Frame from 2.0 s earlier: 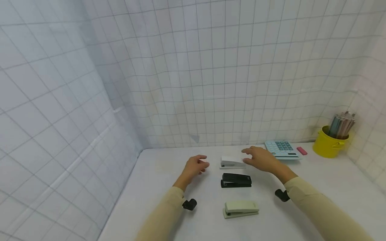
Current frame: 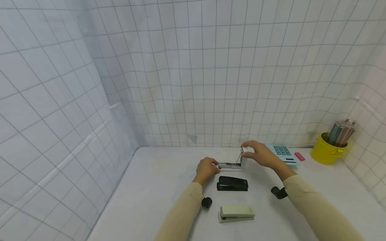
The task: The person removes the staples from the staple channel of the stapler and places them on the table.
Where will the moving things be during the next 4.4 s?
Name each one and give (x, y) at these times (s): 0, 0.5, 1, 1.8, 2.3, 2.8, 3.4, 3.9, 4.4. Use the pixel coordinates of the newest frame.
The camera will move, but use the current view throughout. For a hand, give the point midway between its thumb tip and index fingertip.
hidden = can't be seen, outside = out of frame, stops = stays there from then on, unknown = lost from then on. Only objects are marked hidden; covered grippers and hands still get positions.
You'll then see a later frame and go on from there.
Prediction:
white stapler: (233, 165) (238, 165) (238, 165) (237, 166) (236, 166) (237, 166) (237, 166) (247, 164) (249, 164)
right hand: (235, 150) (256, 159) (251, 157) (219, 165) (219, 166) (219, 165) (217, 162) (215, 161) (218, 158)

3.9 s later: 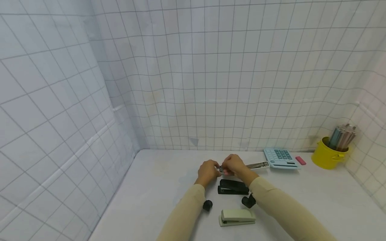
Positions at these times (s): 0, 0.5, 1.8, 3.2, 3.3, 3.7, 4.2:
white stapler: (249, 167) (251, 168) (242, 172) stops
silver staple strip: (221, 168) (225, 165) (265, 179) stops
left hand: (213, 171) (213, 171) (197, 186) (215, 190) stops
right hand: (216, 164) (220, 161) (261, 179) (223, 174) (220, 175) (214, 181) (214, 186)

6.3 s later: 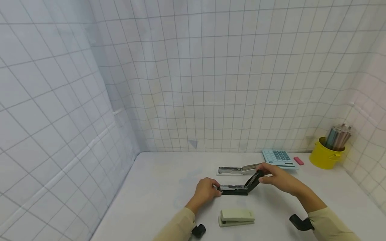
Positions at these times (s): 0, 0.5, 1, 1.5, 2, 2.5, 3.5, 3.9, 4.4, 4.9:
silver staple strip: hidden hidden hidden (224, 187) (224, 187) (224, 187) (224, 185) (250, 185) (268, 197) (271, 201)
right hand: (250, 175) (263, 184) (261, 176) (225, 185) (221, 189) (221, 187) (220, 183) (245, 184) (264, 196) (267, 201)

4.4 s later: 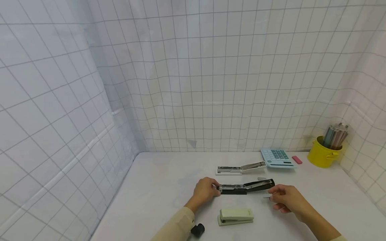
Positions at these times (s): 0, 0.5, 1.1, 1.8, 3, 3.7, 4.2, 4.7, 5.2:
pale green stapler: (236, 216) (236, 216) (236, 216) (236, 216) (236, 216) (230, 214) (237, 216) (241, 216) (247, 217)
left hand: (213, 189) (213, 189) (213, 189) (212, 188) (215, 221) stops
right hand: (263, 194) (266, 200) (268, 200) (269, 175) (215, 208) (216, 211) (230, 204) (246, 200) (265, 203)

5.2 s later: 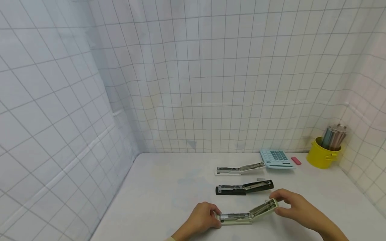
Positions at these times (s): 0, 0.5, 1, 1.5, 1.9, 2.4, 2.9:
right hand: (264, 203) (272, 212) (259, 199) (223, 223) (220, 223) (221, 221) (217, 217)

